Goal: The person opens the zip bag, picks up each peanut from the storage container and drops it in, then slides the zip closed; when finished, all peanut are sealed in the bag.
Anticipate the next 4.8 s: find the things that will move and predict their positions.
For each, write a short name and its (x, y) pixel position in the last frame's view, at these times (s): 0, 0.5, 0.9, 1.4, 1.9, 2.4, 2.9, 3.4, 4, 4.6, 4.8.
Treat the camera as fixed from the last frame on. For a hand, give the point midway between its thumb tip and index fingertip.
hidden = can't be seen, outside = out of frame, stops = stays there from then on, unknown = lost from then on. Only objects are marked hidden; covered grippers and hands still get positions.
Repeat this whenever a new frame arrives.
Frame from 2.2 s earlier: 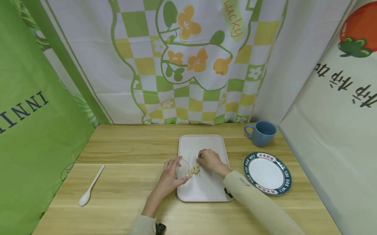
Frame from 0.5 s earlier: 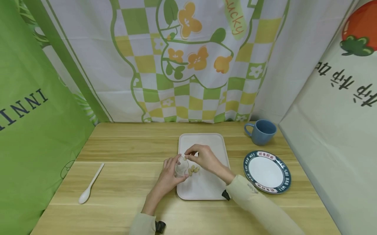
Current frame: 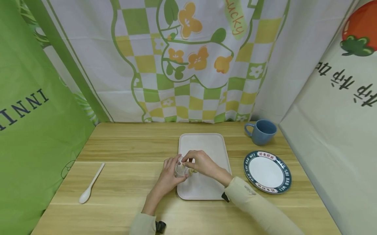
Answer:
peanut in shell: (196, 170) (196, 170) (196, 170) (197, 170) (197, 161) (189, 157) (182, 165) hidden hidden hidden hidden
right hand: (185, 162) (198, 161) (201, 167) (202, 168) (202, 160) (194, 157) (187, 165) (195, 158) (195, 164) (199, 165) (200, 163)

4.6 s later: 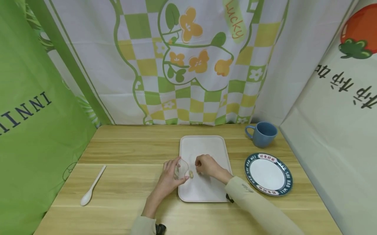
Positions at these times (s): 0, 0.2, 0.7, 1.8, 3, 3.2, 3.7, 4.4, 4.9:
peanut in shell: (197, 167) (198, 167) (194, 159) hidden hidden hidden hidden hidden hidden
peanut in shell: (191, 174) (191, 174) (191, 174) (191, 174) (192, 170) (192, 166) (191, 156) (182, 165) hidden
right hand: (199, 167) (201, 165) (196, 159) (191, 156) (194, 168) (195, 164) (193, 156) (185, 164) (183, 164)

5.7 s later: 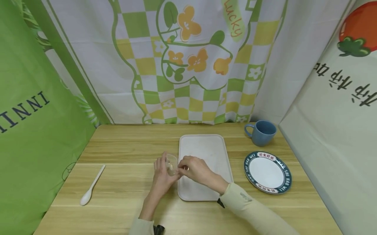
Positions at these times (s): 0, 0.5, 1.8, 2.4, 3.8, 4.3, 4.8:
clear zip bag: (171, 165) (166, 174) (164, 180) stops
left hand: (177, 162) (161, 161) (162, 168) (162, 168) (166, 168) stops
right hand: (181, 170) (182, 162) (166, 168) (167, 169) (170, 168) stops

